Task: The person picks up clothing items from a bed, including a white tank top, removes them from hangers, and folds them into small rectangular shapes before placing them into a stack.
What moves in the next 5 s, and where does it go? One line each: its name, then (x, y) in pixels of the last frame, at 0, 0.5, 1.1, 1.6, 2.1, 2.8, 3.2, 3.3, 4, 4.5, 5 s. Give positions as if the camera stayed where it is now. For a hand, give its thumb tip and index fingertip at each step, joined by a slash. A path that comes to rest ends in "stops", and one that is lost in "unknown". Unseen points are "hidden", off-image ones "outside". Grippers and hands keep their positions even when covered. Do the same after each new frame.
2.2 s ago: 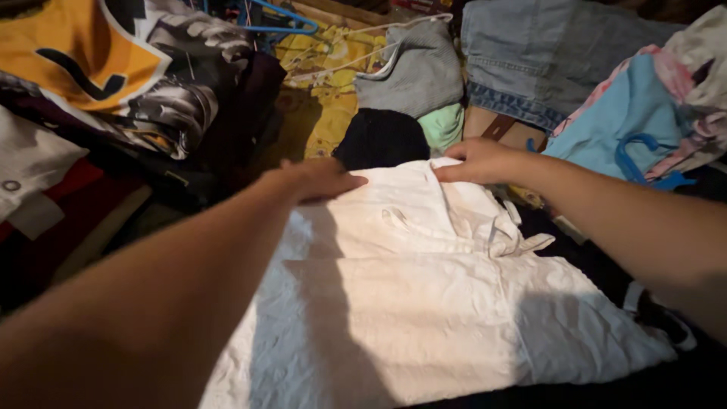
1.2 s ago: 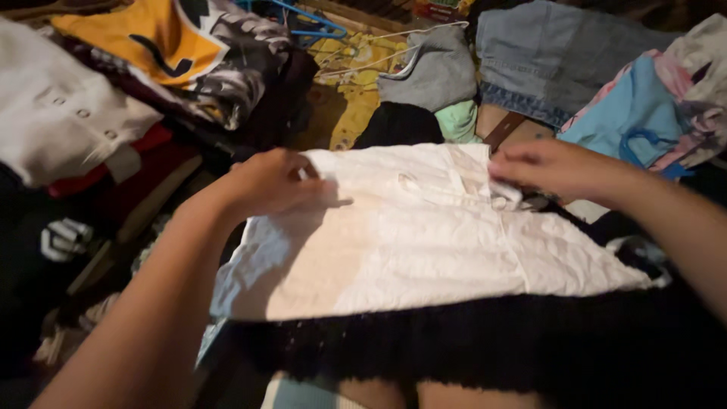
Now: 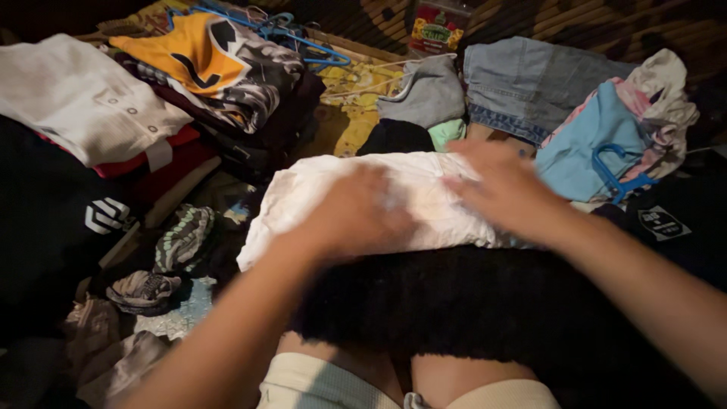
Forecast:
white tank top: (392, 202) (392, 204) (403, 213) (401, 232) (406, 239) (406, 232) (400, 207) (402, 203) (397, 206) (403, 235) (388, 237)
left hand: (405, 226)/(383, 186) (361, 266)/(363, 214) (327, 267)/(341, 232) (394, 200)/(373, 178) (338, 173)/(305, 173) (305, 142)/(303, 143) (309, 118)/(321, 107) (306, 113)/(309, 93) (253, 132)/(261, 122) (248, 243)/(262, 227) (243, 257)/(251, 264)
right hand: (452, 188)/(457, 152) (503, 251)/(471, 194) (562, 272)/(513, 228) (433, 199)/(435, 181) (456, 176)/(470, 158) (480, 162)/(487, 152) (501, 148)/(500, 142) (503, 149)/(503, 140) (529, 154)/(533, 133) (552, 229)/(542, 216) (510, 230)/(508, 227)

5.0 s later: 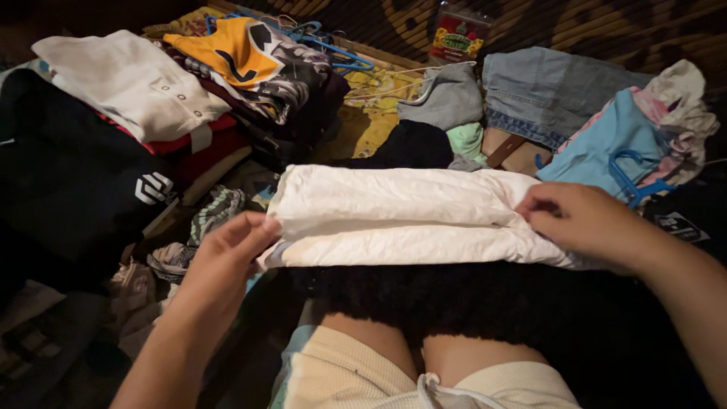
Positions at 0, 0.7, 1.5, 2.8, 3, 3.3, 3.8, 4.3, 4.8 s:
white tank top: (409, 218) (409, 217) (402, 218) (411, 215) (404, 210) (355, 218) (367, 207) (429, 135) (438, 174)
left hand: (275, 227)/(280, 235) (303, 162)/(282, 171) (286, 168)/(280, 164) (495, 208)/(477, 187) (507, 242)/(475, 193) (488, 287)/(452, 258) (459, 253)/(447, 257) (463, 175)/(459, 176) (441, 178)/(443, 193)
right hand: (527, 218)/(525, 216) (464, 163)/(472, 170) (471, 162)/(479, 168) (567, 187)/(530, 215) (597, 145)/(525, 143) (402, 209)/(390, 170) (436, 159)/(423, 176) (488, 152)/(480, 151) (503, 163)/(488, 178)

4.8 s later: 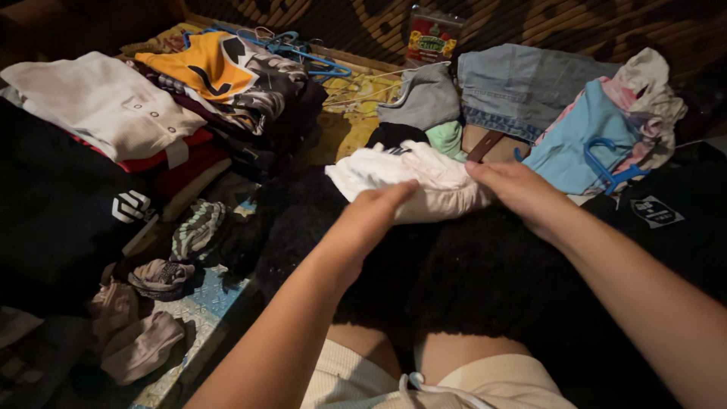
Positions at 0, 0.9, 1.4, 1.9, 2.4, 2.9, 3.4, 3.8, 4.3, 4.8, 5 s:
white tank top: (409, 180) (406, 208) (390, 188) (413, 211) (377, 172) outside (122, 80) (85, 72) (99, 98) stops
cream ribbed shirt: (567, 200) (567, 200) (567, 200) (567, 200) (567, 200) (567, 200) (567, 200) (567, 200) (554, 210) (542, 218) (537, 221)
left hand: (408, 183)/(414, 198) (355, 207)/(339, 203) (404, 213)/(392, 182) (396, 211)/(358, 190) (342, 154)/(362, 162) outside (98, 101)/(117, 100) (120, 101)/(52, 69) (488, 148)/(479, 121) (529, 214)/(526, 200) (518, 203)/(516, 196)
right hand: (472, 165)/(460, 180) (448, 191)/(460, 204) (405, 196)/(397, 180) (433, 183)/(446, 165) (423, 136)/(405, 140) (328, 167)/(322, 175) (338, 182)/(331, 189) (346, 177)/(337, 182) (515, 171)/(503, 170) (544, 228)/(532, 215) (532, 229)/(525, 206)

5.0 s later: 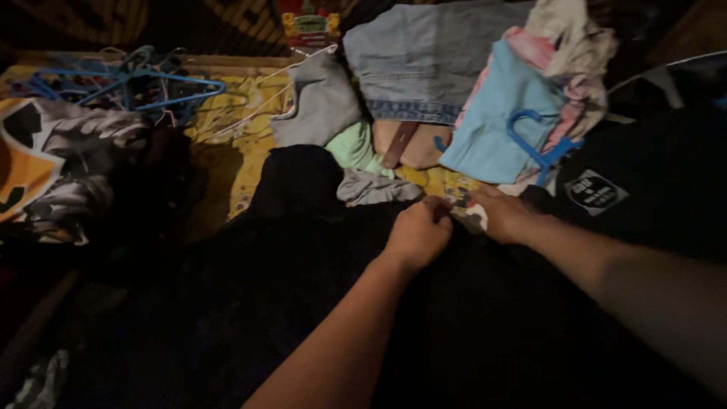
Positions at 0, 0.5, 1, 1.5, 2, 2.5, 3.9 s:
cream ribbed shirt: (483, 210) (506, 158) (332, 112) (251, 172) (254, 234) (260, 190) (316, 222)
left hand: (447, 217)/(446, 205) (437, 208)/(439, 197) (235, 127)/(282, 118) (71, 180)/(71, 174) (145, 290)/(159, 266) (2, 225)/(22, 213) (156, 210)/(163, 192)
right hand: (479, 221)/(468, 195) (515, 109)/(525, 89) (425, 21)/(409, 8) (365, 80)/(372, 42) (383, 221)/(388, 194) (427, 109)/(438, 117) (491, 153)/(478, 135)

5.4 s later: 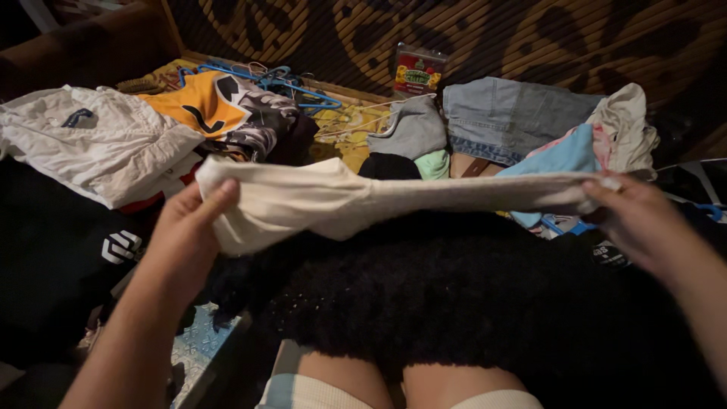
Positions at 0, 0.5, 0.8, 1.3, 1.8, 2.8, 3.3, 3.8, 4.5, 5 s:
cream ribbed shirt: (386, 198) (401, 227) (407, 183) (405, 196) (411, 220) (402, 208) (404, 218) (402, 243) (407, 237) (401, 239)
left hand: (229, 192)/(245, 190) (279, 254)/(266, 255) (253, 154)/(262, 160) (322, 223)/(299, 219) (256, 230)/(272, 213) (249, 186)/(264, 180) (274, 195)/(276, 201) (233, 229)/(236, 237) (254, 239)/(243, 236) (301, 233)/(278, 229)
right hand: (590, 184)/(579, 183) (538, 230)/(530, 230) (568, 147)/(554, 161) (502, 227)/(514, 228) (539, 211)/(536, 216) (573, 220)/(572, 218) (543, 221)/(536, 228) (566, 243)/(569, 252) (558, 246)/(571, 243) (484, 246)/(491, 245)

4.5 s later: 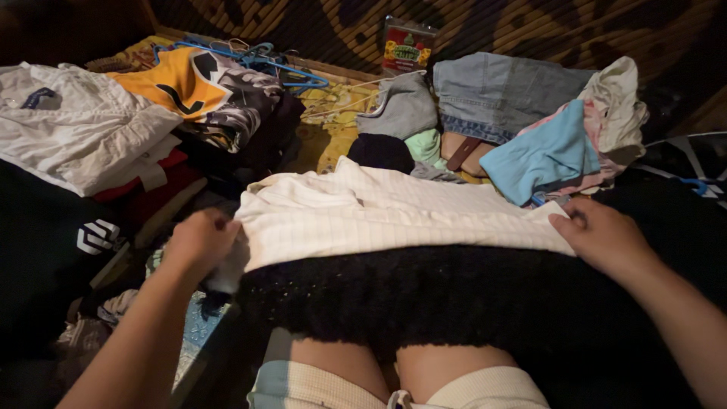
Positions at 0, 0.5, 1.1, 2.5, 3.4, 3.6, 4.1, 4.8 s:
cream ribbed shirt: (398, 216) (392, 219) (383, 217) (394, 237) (386, 206) (388, 225) (387, 227) (380, 223)
left hand: (239, 225)/(227, 222) (289, 216)/(265, 213) (271, 209)/(256, 186) (308, 188)/(301, 206) (236, 155)/(243, 156) (252, 218)/(252, 206) (249, 239)/(240, 230) (238, 203)/(237, 211)
right hand: (550, 219)/(564, 216) (477, 222)/(484, 221) (492, 213)/(506, 210) (451, 203)/(449, 193) (502, 196)/(507, 179) (504, 219)/(501, 200) (529, 224)/(520, 203) (385, 181)/(380, 170)

